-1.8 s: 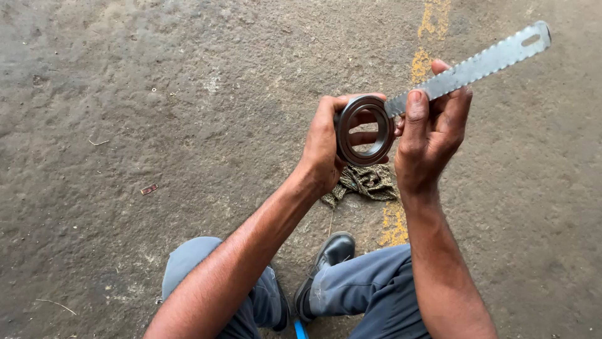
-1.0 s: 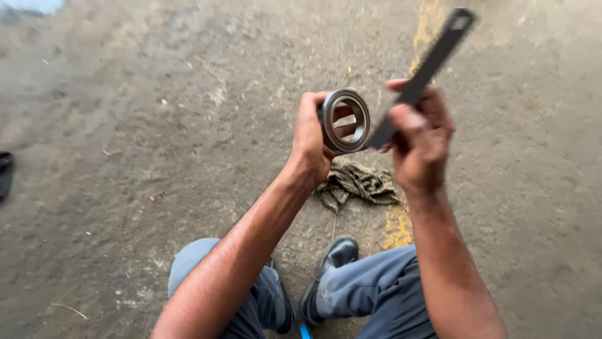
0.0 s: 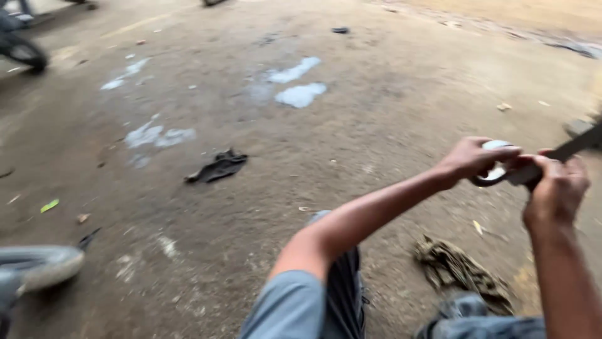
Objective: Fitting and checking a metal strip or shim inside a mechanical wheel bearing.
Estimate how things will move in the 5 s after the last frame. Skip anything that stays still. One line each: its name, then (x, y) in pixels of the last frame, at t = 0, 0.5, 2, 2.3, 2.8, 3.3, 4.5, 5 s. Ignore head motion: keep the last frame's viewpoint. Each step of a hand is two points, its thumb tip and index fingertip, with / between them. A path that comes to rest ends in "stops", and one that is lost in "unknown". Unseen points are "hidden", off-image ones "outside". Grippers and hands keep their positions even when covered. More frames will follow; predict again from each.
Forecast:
round steel bearing: (493, 163) (510, 185) (494, 196) (521, 196) (513, 190) (511, 196) (501, 190) (486, 155)
flat metal strip with a hole: (560, 153) (549, 172) (514, 179) (519, 180) (514, 175) (518, 194) (515, 192) (559, 176)
left hand: (516, 151)/(508, 161) (511, 174)/(512, 189) (498, 183)/(498, 186) (514, 193)/(515, 194) (513, 185)/(512, 187) (515, 189)/(518, 188) (498, 185)/(502, 198) (453, 136)/(481, 144)
right hand: (540, 159)/(544, 150) (530, 170)/(522, 183) (497, 190)/(502, 179) (491, 186)/(496, 173) (513, 191)/(506, 195) (538, 179)/(516, 210) (525, 177)/(503, 202) (562, 167)/(538, 170)

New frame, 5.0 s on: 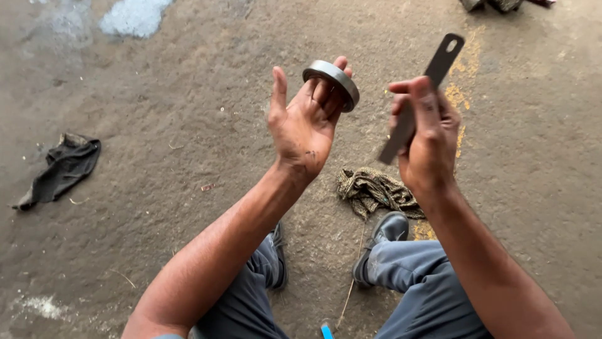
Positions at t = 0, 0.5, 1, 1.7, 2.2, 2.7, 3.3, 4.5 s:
round steel bearing: (331, 85) (329, 86) (328, 86) (331, 90) (332, 94) (335, 98) (321, 83) (320, 87)
flat metal strip with a hole: (421, 99) (365, 112) (354, 124) (354, 130) (354, 129) (354, 126) (365, 116) (364, 119)
left hand: (271, 73)/(327, 64) (278, 72)/(329, 65) (281, 72)/(329, 65) (285, 75)/(331, 69) (293, 77)/(335, 74) (299, 79)/(338, 78) (274, 71)/(319, 62) (278, 73)/(317, 67)
right hand: (423, 85)/(396, 93) (368, 103)/(356, 107) (360, 114)/(352, 120) (360, 121)/(354, 129) (360, 121)/(350, 127) (359, 117)/(350, 124) (369, 107)/(364, 115) (374, 108)/(360, 119)

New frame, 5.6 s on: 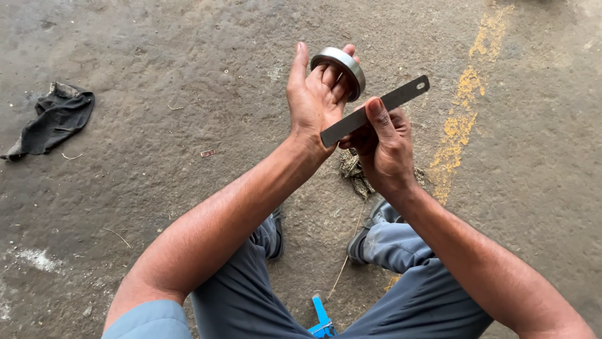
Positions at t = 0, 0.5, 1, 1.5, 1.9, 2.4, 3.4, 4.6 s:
round steel bearing: (338, 73) (343, 76) (349, 67) (351, 70) (354, 83) (352, 58) (353, 62) (383, 88)
flat metal strip with a hole: (374, 111) (367, 112) (377, 103) (371, 116) (366, 111) (412, 75) (394, 82) (471, 56)
left hand: (298, 48)/(338, 50) (304, 51)/(349, 54) (299, 48)/(350, 43) (304, 49)/(354, 45) (315, 59)/(363, 62) (295, 40)/(354, 33) (301, 44)/(361, 37) (400, 119)/(397, 91)
right hand: (381, 105)/(359, 117) (377, 100)/(363, 114) (383, 93)/(372, 103) (380, 105)/(369, 113) (381, 95)/(361, 102) (420, 66)/(409, 71) (373, 94)/(370, 98) (475, 47)/(459, 56)

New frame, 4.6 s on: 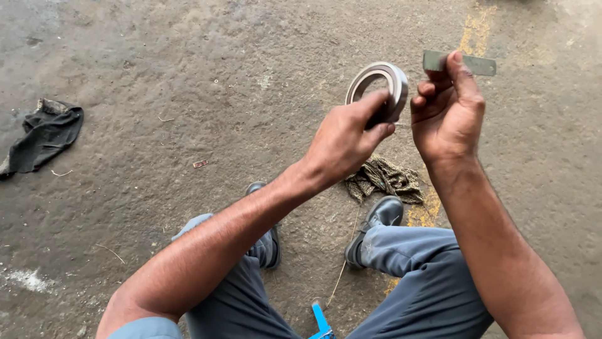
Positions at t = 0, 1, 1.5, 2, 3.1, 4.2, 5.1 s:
round steel bearing: (376, 95) (364, 106) (326, 113) (324, 105) (341, 70) (388, 88) (388, 91)
flat metal strip with a hole: (459, 64) (466, 70) (343, 154) (362, 123) (425, 63) (430, 56) (415, 64)
olive patterned rag: (381, 180) (381, 180) (352, 179) (352, 160) (354, 111) (310, 145) (310, 145)
left hand: (393, 125)/(389, 98) (374, 114)/(373, 110) (334, 112)/(335, 112) (331, 98)/(331, 96) (350, 79)/(350, 80) (379, 67)/(390, 54) (354, 64)/(376, 70)
right hand: (462, 55)/(447, 64) (441, 66)/(439, 75) (326, 159)/(328, 163) (356, 122)/(351, 120) (414, 66)/(401, 71) (431, 47)/(414, 44) (414, 60)/(402, 52)

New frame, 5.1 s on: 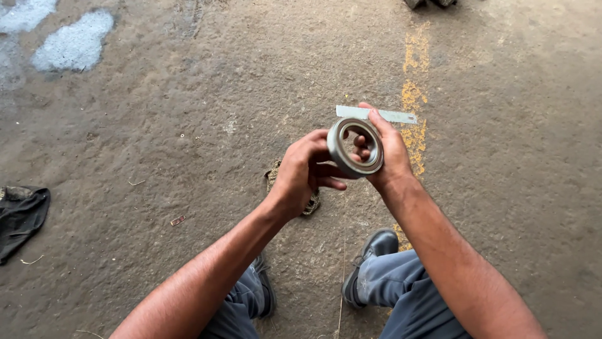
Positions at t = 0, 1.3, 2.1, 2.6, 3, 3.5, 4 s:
round steel bearing: (356, 147) (313, 139) (307, 142) (280, 116) (298, 146) (294, 141) (283, 135)
flat metal strip with a hole: (376, 115) (390, 106) (396, 147) (350, 104) (357, 123) (366, 105) (357, 98)
left hand: (318, 135)/(340, 134) (304, 132)/(317, 127) (294, 146)/(305, 119) (253, 112)/(275, 93) (262, 136)/(296, 129) (261, 132)/(282, 129) (247, 118)/(272, 122)
right hand: (374, 112)/(362, 105) (382, 105)/(367, 105) (393, 144)/(379, 133) (345, 96)/(337, 89) (349, 121)/(340, 116) (353, 105)/(347, 101) (340, 104)/(341, 101)

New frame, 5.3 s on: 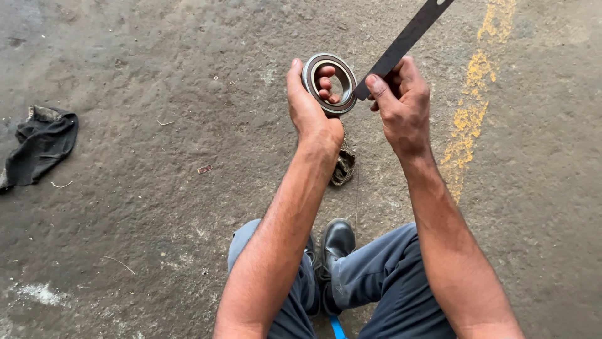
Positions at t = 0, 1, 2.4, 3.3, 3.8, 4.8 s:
round steel bearing: (330, 84) (331, 91) (330, 90) (343, 87) (341, 86) (372, 100)
flat metal strip with a hole: (404, 43) (394, 52) (391, 60) (412, 77) (397, 99) (450, 27)
left hand: (294, 62)/(318, 67) (298, 69)/(319, 73) (299, 78)/(319, 77) (338, 73)/(356, 66) (336, 75)/(356, 67) (368, 93)/(381, 97)
right hand: (369, 77)/(375, 77) (366, 83)/(369, 85) (360, 86)/(365, 89) (374, 88)/(374, 81) (365, 93)/(366, 88) (411, 74)/(415, 59)

